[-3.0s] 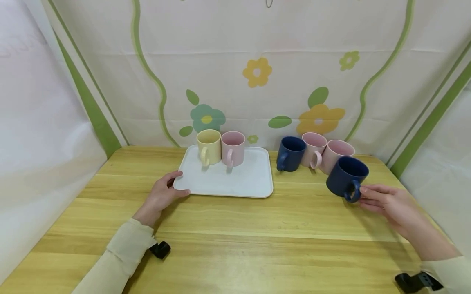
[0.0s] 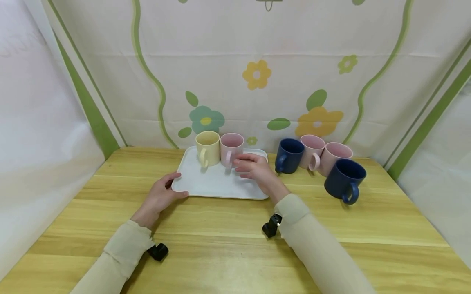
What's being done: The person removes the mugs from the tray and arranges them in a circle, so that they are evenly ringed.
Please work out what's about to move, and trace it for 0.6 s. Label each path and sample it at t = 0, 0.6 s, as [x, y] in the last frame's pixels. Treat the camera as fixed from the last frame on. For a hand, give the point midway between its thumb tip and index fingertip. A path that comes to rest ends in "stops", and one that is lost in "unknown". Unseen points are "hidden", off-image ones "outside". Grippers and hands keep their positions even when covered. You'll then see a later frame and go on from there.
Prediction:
right hand: [235, 159] [224, 160]

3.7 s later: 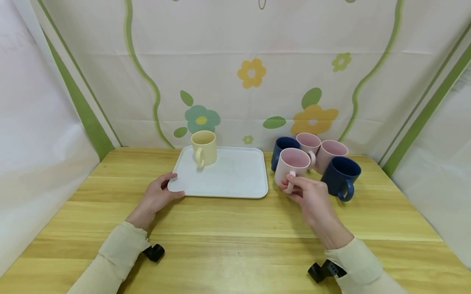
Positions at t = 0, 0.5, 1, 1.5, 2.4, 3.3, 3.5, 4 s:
right hand: [288, 176] [291, 177] [290, 182] [291, 182] [295, 169] [240, 154] [232, 154] [221, 156]

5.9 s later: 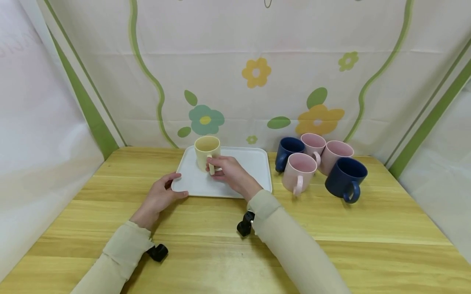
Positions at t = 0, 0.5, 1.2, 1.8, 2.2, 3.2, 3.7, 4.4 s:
yellow mug: [208, 154] [211, 163] [226, 168] [247, 172] [266, 176] [308, 192] [329, 190] [328, 190]
right hand: [205, 162] [216, 170] [234, 177] [257, 184] [278, 189] [333, 206] [345, 205] [334, 202]

